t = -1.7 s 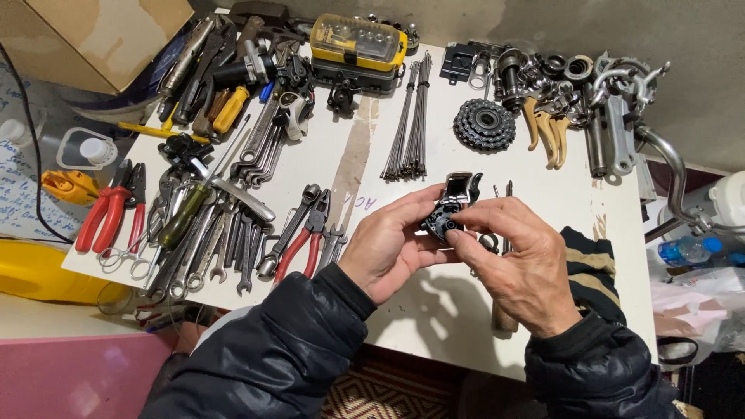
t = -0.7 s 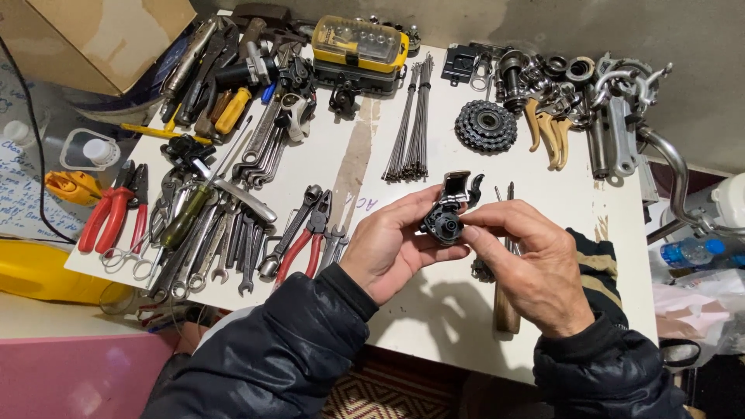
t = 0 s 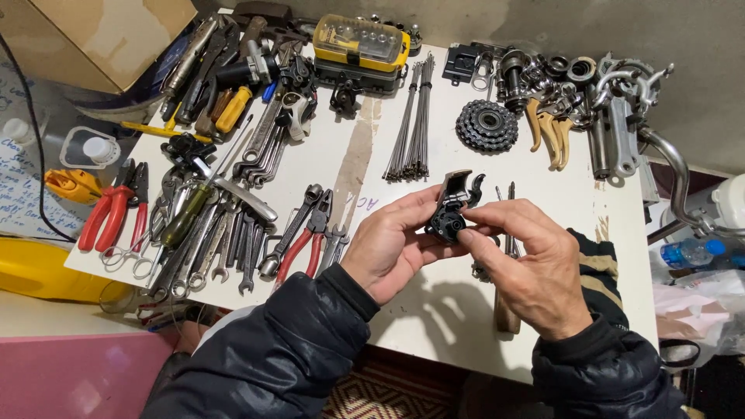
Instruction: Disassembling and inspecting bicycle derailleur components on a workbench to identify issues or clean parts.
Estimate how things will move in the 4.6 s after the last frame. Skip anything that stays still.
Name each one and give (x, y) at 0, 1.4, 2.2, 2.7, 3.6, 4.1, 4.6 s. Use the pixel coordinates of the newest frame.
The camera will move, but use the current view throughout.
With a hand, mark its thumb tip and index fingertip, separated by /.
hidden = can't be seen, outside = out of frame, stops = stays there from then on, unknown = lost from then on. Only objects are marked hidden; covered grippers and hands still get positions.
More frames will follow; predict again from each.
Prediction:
silver gear shifter housing: (449, 207) (459, 205) (461, 205) (460, 209) (466, 214) (464, 213) (456, 210)
black plastic shifter plate: (448, 225) (452, 227) (455, 228) (454, 231) (458, 236) (456, 236) (451, 231)
left hand: (436, 205)/(455, 187) (443, 210)/(461, 184) (441, 208)/(462, 182) (440, 211)/(457, 187) (449, 214)/(468, 192) (448, 214)/(468, 193) (437, 213)/(455, 190)
right hand: (464, 234)/(465, 212) (469, 235)/(467, 217) (452, 246)/(470, 218) (447, 247)/(468, 223) (484, 225)/(474, 214) (477, 221)/(473, 214) (500, 210)/(500, 208)

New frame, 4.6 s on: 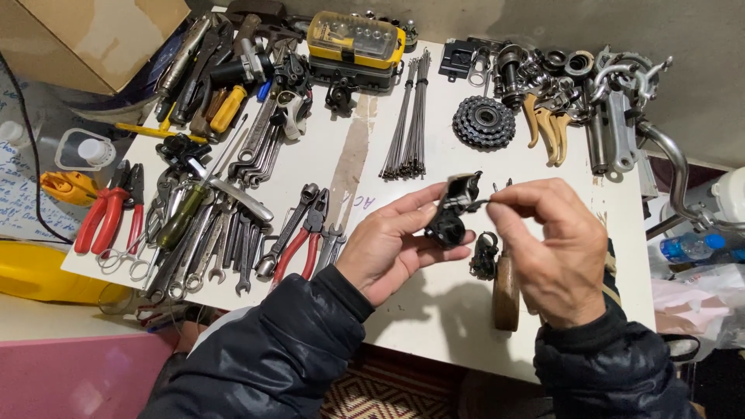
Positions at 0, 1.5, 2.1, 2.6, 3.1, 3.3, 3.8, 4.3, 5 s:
silver gear shifter housing: (452, 207) (399, 177) (403, 179) (402, 179) (402, 179) (403, 179) (407, 181) (414, 189) (425, 193)
black plastic shifter plate: (447, 228) (400, 197) (404, 198) (401, 199) (401, 199) (402, 199) (405, 202) (409, 208) (420, 213)
small dark metal pin: (478, 203) hidden (449, 192) stops
left hand: (433, 211)/(451, 187) (379, 174)/(400, 161) (382, 178)/(402, 163) (380, 176)/(399, 163) (379, 175)/(400, 162) (381, 177)/(402, 163) (386, 180)/(408, 166) (392, 180)/(414, 170) (406, 184)/(426, 175)
right hand: (496, 207)/(496, 205) (443, 199)/(446, 191) (472, 190)/(475, 178) (455, 200)/(459, 181) (466, 196)/(466, 181) (464, 192)/(464, 175) (470, 170)/(464, 166) (554, 160)/(542, 160) (488, 234)/(497, 225)

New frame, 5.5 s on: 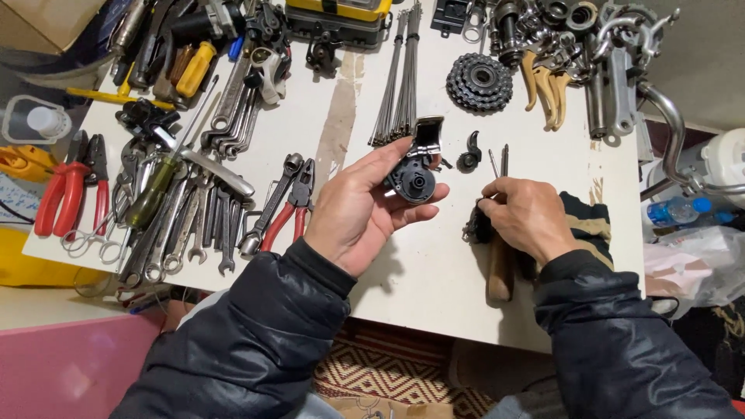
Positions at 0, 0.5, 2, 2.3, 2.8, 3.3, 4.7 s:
round metal shifter base with clamp: (478, 225) (477, 210) (493, 204) (486, 207) (484, 210) (487, 208) (465, 213)
right hand: (485, 198)/(485, 197) (478, 192)/(471, 179) (482, 190)/(472, 174) (481, 185)/(470, 175) (477, 188)/(469, 176) (478, 187)/(468, 176) (475, 197)/(473, 188)

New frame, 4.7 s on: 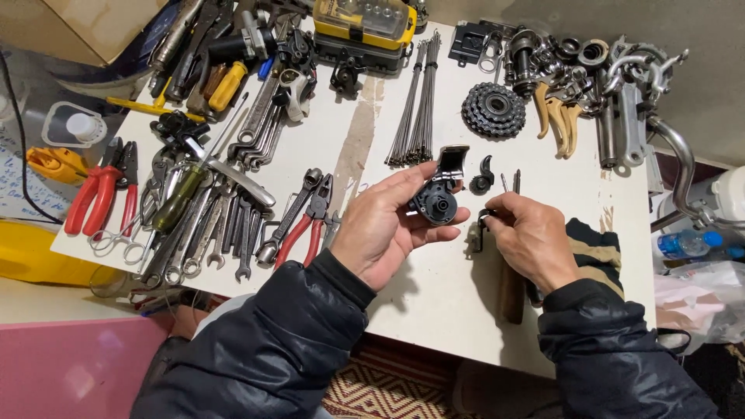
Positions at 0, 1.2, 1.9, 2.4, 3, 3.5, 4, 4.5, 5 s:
silver gear shifter housing: (442, 184) (452, 192) (460, 196) (458, 189) stops
black plastic shifter plate: (438, 205) (445, 213) (459, 217) (462, 213) stops
left hand: (419, 177)/(438, 165) (432, 190)/(456, 180) (450, 194)/(463, 185) (451, 195)/(458, 176) (452, 199)/(458, 170) (453, 199)/(451, 168) stops
right hand: (488, 218)/(486, 209) (458, 222)/(463, 208) (473, 218)/(468, 208) (498, 215)/(470, 201) (463, 232)/(466, 201) stops

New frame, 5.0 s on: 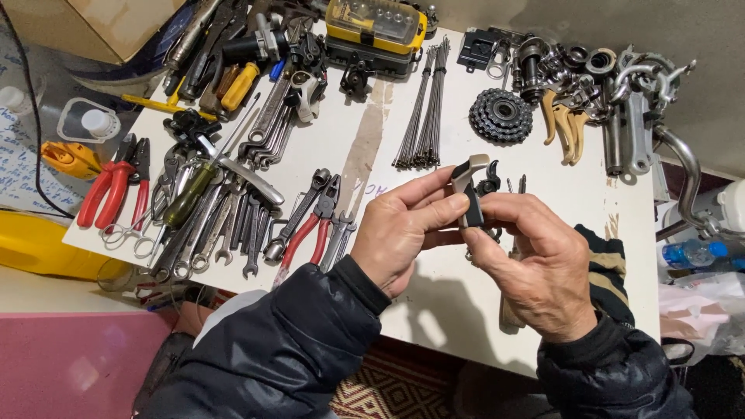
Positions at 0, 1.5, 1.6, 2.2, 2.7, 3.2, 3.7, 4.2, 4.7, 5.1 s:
silver gear shifter housing: (467, 187) (485, 194) (483, 194) (487, 197) (489, 199) (487, 199) (476, 196) (460, 201) (458, 200) (452, 196)
black plastic shifter plate: (474, 211) (488, 216) (486, 216) (490, 222) (492, 224) (491, 226) (503, 216) (493, 196) hidden hidden
left hand: (464, 203)/(464, 168) (481, 225)/(481, 181) (479, 221)/(480, 182) (483, 221)/(483, 182) (484, 223)/(482, 185) (482, 221)/(480, 184) (471, 219)/(463, 179) (452, 205)/(465, 180) (450, 200)/(467, 178) (453, 197)/(448, 162)
right hand: (472, 233)/(475, 208) (496, 219)/(493, 221) (493, 222)/(490, 222) (496, 223)/(492, 219) (496, 225)/(494, 226) (497, 223)/(492, 221) (515, 213)/(513, 208) (496, 204)/(492, 208) (454, 214)/(457, 210) (466, 229)/(466, 221)

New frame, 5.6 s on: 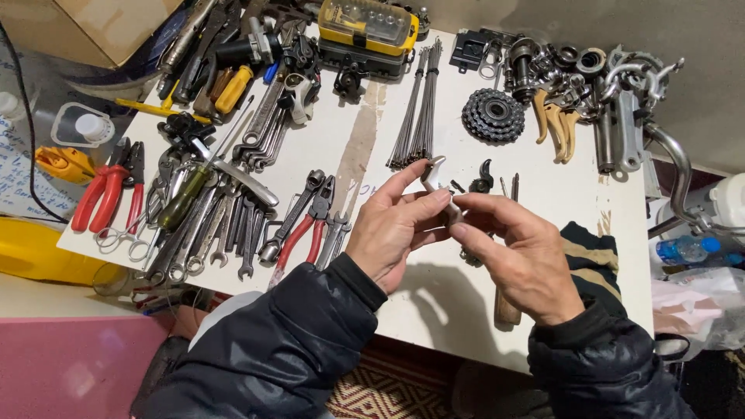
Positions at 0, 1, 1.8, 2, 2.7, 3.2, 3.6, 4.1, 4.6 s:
silver gear shifter housing: (442, 194) (467, 189) (480, 191) (481, 192) (480, 207) (462, 202) (456, 192) (471, 205) (470, 206)
left hand: (443, 194)/(427, 161) (451, 203)/(449, 167) (456, 191)/(458, 198) (452, 187)/(457, 187) (441, 181)/(451, 166) (457, 201)/(463, 162) (465, 199)/(454, 150) (480, 223)/(471, 171) (479, 224)/(466, 177)
right hand: (456, 229)/(453, 202) (480, 225)/(474, 205) (490, 202)/(470, 199) (489, 213)/(474, 212) (513, 228)/(501, 200) (467, 242)/(473, 218) (468, 252)/(470, 208) (511, 207)/(463, 207) (511, 207)/(484, 214)

